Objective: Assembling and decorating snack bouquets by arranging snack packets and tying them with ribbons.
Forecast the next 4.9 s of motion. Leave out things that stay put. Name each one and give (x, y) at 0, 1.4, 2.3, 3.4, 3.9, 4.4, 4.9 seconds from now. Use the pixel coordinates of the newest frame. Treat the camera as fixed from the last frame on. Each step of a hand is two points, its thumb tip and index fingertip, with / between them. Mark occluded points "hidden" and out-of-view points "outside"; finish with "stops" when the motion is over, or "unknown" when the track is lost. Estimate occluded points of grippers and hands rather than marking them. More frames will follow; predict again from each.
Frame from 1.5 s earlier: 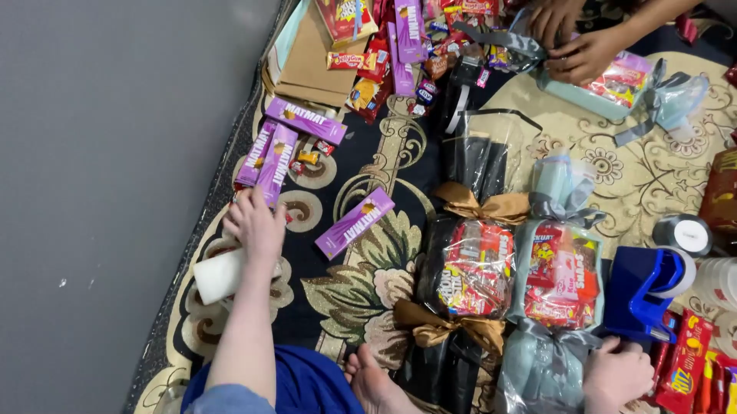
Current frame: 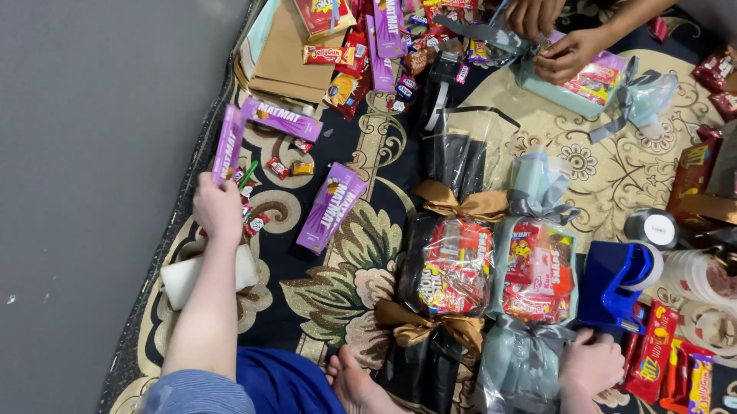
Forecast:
purple Matmat box: (228, 146) (274, 132) (254, 157) (266, 184) (254, 259) stops
purple Matmat box: (282, 118) (291, 146) (263, 149) (273, 188) stops
left hand: (224, 183)/(222, 185) (261, 180)/(242, 156) (257, 188)/(241, 191) (296, 239)/(288, 221) (398, 380)/(389, 379) (415, 384)/(400, 367) (406, 388)/(395, 377)
right hand: (590, 330)/(594, 344) (593, 331)/(600, 344) (598, 330)/(604, 344) (609, 328)/(616, 339) (611, 346)/(605, 338) outside outside

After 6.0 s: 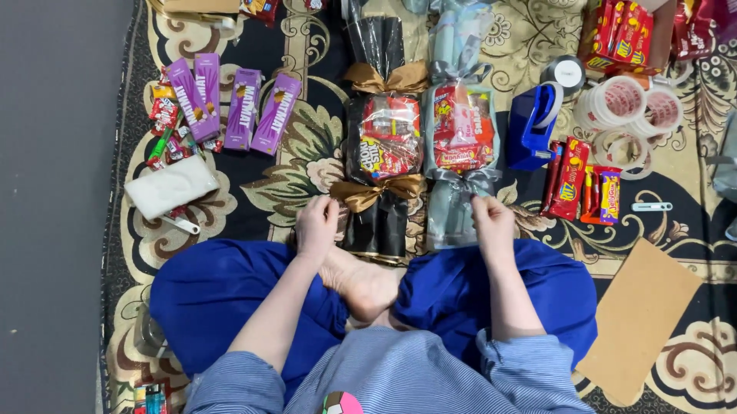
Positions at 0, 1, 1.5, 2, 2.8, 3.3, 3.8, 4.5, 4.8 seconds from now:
clear tape scrap: hidden (297, 295) (403, 213) (416, 225) (407, 230) hidden hidden hidden hidden
left hand: (336, 203)/(333, 207) (339, 215)/(340, 213) (338, 208)/(338, 208) (406, 236)/(409, 234) (404, 222)/(399, 222) (350, 202)/(353, 196) (181, 218)/(189, 210) (379, 207)/(385, 203) (446, 231)/(457, 215)
right hand: (475, 200)/(473, 217) (314, 208)/(317, 212) (423, 200)/(420, 201) (430, 216)/(428, 215) (403, 241)/(415, 218) (449, 215)/(443, 206) (495, 197)/(499, 188) (517, 193)/(521, 186) (482, 198)/(478, 200)

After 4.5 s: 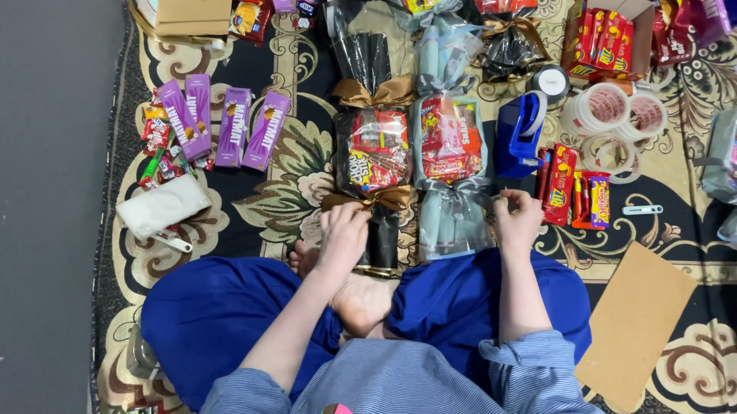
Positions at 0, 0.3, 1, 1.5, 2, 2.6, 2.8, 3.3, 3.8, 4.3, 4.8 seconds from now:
left hand: (364, 222)/(370, 217) (432, 243)/(442, 228) (434, 252)/(441, 231) (435, 228)/(440, 218) (431, 223)/(430, 200) (430, 210)/(429, 201) (432, 204)/(434, 189) (431, 194)/(422, 193) (419, 192)/(418, 185) (418, 185)/(419, 176) (422, 195)/(417, 188)
right hand: (501, 203)/(504, 196) (466, 209)/(463, 211) (495, 193)/(497, 190) (492, 195)/(494, 177) (486, 196)/(484, 182) (480, 194)/(483, 189) (481, 197)/(484, 189) (475, 201)/(479, 193) (480, 198)/(481, 192) (479, 196)/(490, 183) (480, 197)/(486, 197)

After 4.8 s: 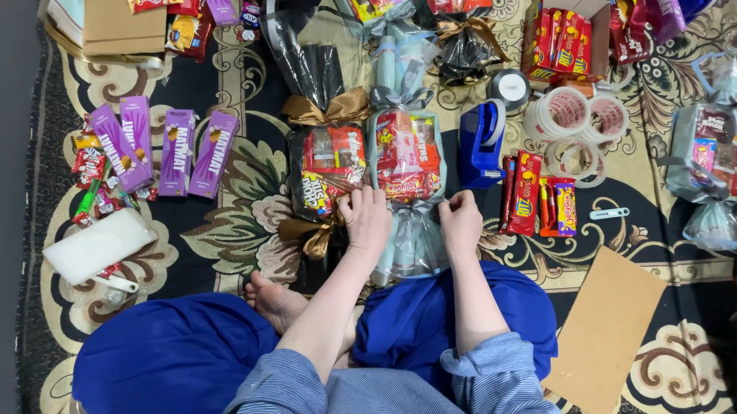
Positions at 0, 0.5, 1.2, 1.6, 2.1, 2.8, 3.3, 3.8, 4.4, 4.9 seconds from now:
gold satin ribbon bow: (322, 230) (322, 230) (322, 230) (322, 230) (334, 233) (338, 237) (333, 236) (334, 230) (333, 232) (329, 239)
grey satin ribbon bow: (412, 207) (413, 210) (416, 212) (418, 225) stops
left hand: (385, 206)/(378, 200) (377, 200)/(380, 184) (392, 210)/(385, 190) (331, 253)/(320, 233) (313, 255)/(305, 246) (320, 253)/(316, 241) (304, 237)/(299, 210) (297, 231)/(306, 195) (299, 239)/(299, 196) (339, 274)/(354, 255)
right hand: (445, 205)/(451, 205) (448, 214)/(444, 192) (447, 213)/(450, 192) (397, 217)/(396, 203) (373, 235)/(361, 225) (363, 238)/(364, 233) (369, 230)/(365, 215) (375, 236)/(365, 197) (377, 236)/(379, 228) (352, 235)/(346, 213)

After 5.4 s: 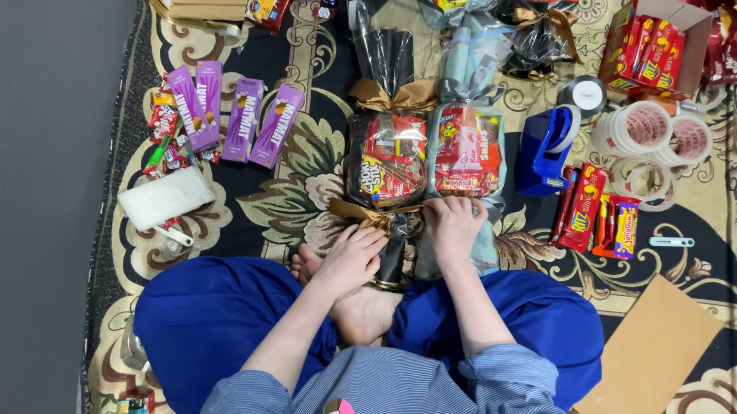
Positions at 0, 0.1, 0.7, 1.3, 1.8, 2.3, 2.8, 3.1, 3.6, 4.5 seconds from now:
gold satin ribbon bow: (378, 215) (379, 215) (379, 215) (384, 212) (383, 217) (387, 214) (388, 214) (399, 215) (388, 213) (385, 215)
left hand: (377, 255)/(388, 238) (376, 255)/(388, 239) (339, 218)/(341, 210) (360, 215)/(364, 210) (355, 198)/(360, 197) (368, 226)/(358, 241) (364, 221)/(366, 217) (402, 220)/(401, 217) (379, 239)/(372, 231) (363, 233)/(351, 212)
right hand: (425, 209)/(425, 206) (432, 211)/(433, 208) (419, 221)/(417, 203) (405, 227)/(405, 216) (401, 232)/(403, 237) (419, 230)/(418, 227) (427, 223)/(425, 218) (410, 225)/(413, 214) (421, 226)/(420, 206) (423, 225)/(425, 215)

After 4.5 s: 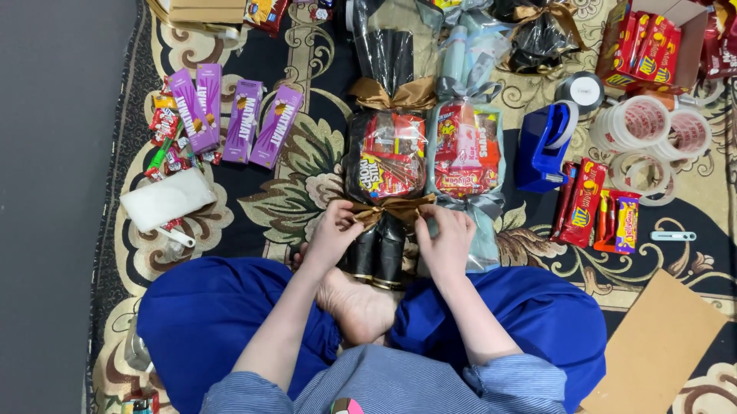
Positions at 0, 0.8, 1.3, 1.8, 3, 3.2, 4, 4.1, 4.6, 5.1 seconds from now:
left hand: (362, 229)/(350, 208) (364, 220)/(361, 218) (365, 204)/(367, 199) (362, 198)/(367, 190) (356, 208)/(356, 203) (371, 221)/(364, 213) (365, 222)/(356, 221) (360, 216)/(355, 213) (354, 203)/(356, 198) (342, 199)/(345, 200)
right hand: (420, 219)/(422, 210) (383, 228)/(382, 228) (386, 217)/(387, 218) (388, 215)/(394, 211) (412, 221)/(414, 218) (399, 221)/(411, 212) (404, 222)/(414, 216) (411, 224)/(416, 219) (417, 227)/(422, 225) (416, 233)/(423, 231)

